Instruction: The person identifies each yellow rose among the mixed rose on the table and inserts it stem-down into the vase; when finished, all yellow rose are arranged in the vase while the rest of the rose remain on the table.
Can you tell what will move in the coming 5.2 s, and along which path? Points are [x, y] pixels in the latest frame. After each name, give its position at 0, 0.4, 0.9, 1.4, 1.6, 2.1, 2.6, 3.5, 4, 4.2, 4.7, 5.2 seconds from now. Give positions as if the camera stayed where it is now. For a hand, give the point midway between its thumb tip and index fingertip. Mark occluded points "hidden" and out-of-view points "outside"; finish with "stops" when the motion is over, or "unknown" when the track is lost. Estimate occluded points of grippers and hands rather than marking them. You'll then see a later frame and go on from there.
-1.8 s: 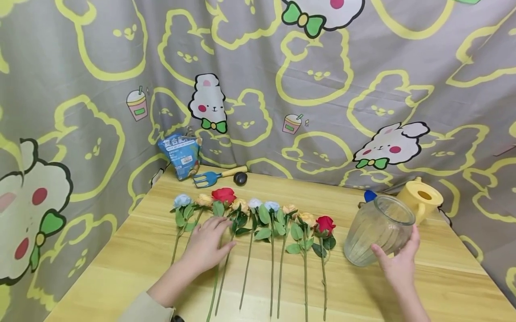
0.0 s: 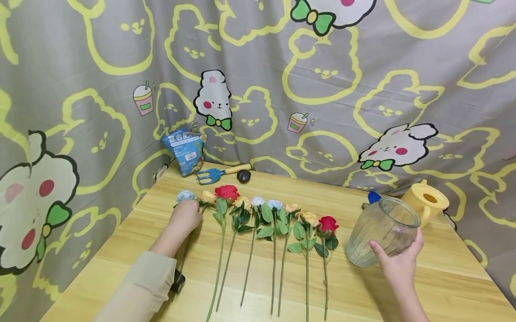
yellow rose: [208, 197] [209, 196] [208, 179] [255, 147] [295, 127] [392, 82] [442, 78] [411, 109] [421, 69] [414, 100] [411, 167] [400, 178]
left hand: [197, 219] [196, 218] [202, 203] [249, 176] [287, 160] [379, 128] [428, 125] [409, 142] [420, 114] [410, 137] [401, 190] [392, 200]

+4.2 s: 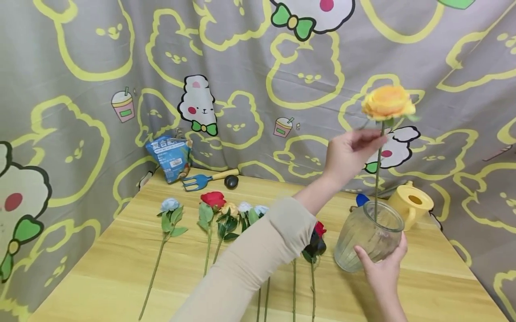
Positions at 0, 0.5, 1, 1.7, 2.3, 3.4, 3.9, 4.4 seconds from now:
yellow rose: [388, 104] [386, 172] [378, 182] [385, 181] stops
left hand: [388, 140] [383, 194] [375, 203] [357, 199] [262, 194] [225, 224] stops

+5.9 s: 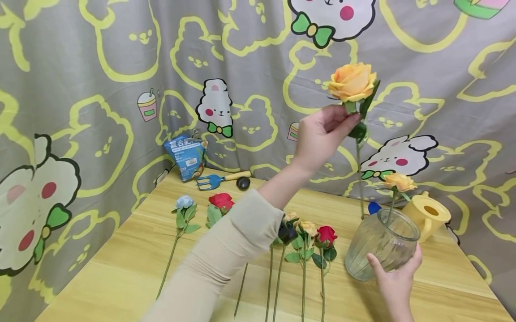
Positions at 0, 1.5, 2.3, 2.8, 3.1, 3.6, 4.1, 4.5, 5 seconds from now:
yellow rose: [352, 83] [381, 160] [392, 180] [396, 183] [401, 186] stops
left hand: [359, 120] [386, 186] [391, 205] [392, 207] [372, 201] [303, 213] [290, 233] [291, 234] [289, 229]

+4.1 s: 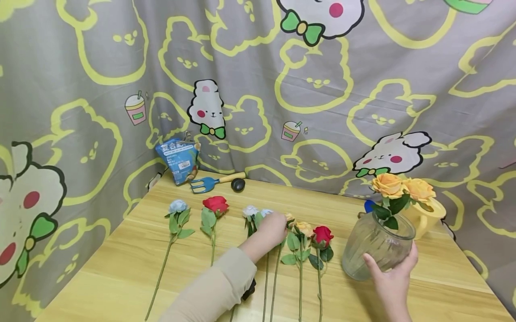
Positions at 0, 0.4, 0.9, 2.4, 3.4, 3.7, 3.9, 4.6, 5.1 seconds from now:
yellow rose: [289, 217] [289, 218] [287, 212] [357, 72] [375, 146] [375, 158] [374, 165] [385, 171] [392, 185]
left hand: [285, 234] [286, 235] [284, 231] [367, 111] [382, 170] [382, 181] [381, 187] [389, 196] [392, 206]

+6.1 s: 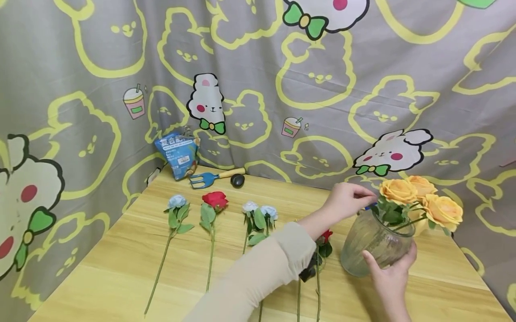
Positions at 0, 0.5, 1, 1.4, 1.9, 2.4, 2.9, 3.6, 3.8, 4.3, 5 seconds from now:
yellow rose: [302, 225] [302, 225] [302, 225] [303, 227] [302, 226] [301, 198] [342, 131] [372, 106] [375, 128] [376, 156] [379, 186]
left hand: [379, 199] [310, 208] [300, 240] [302, 241] [300, 242] [304, 214] [350, 157] [380, 134] [380, 151] [380, 174] [381, 201]

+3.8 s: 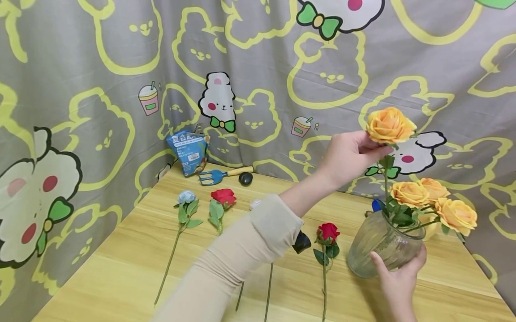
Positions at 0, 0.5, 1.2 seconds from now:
yellow rose: [389, 126] [388, 155] [391, 186]
left hand: [394, 151] [392, 175] [392, 202]

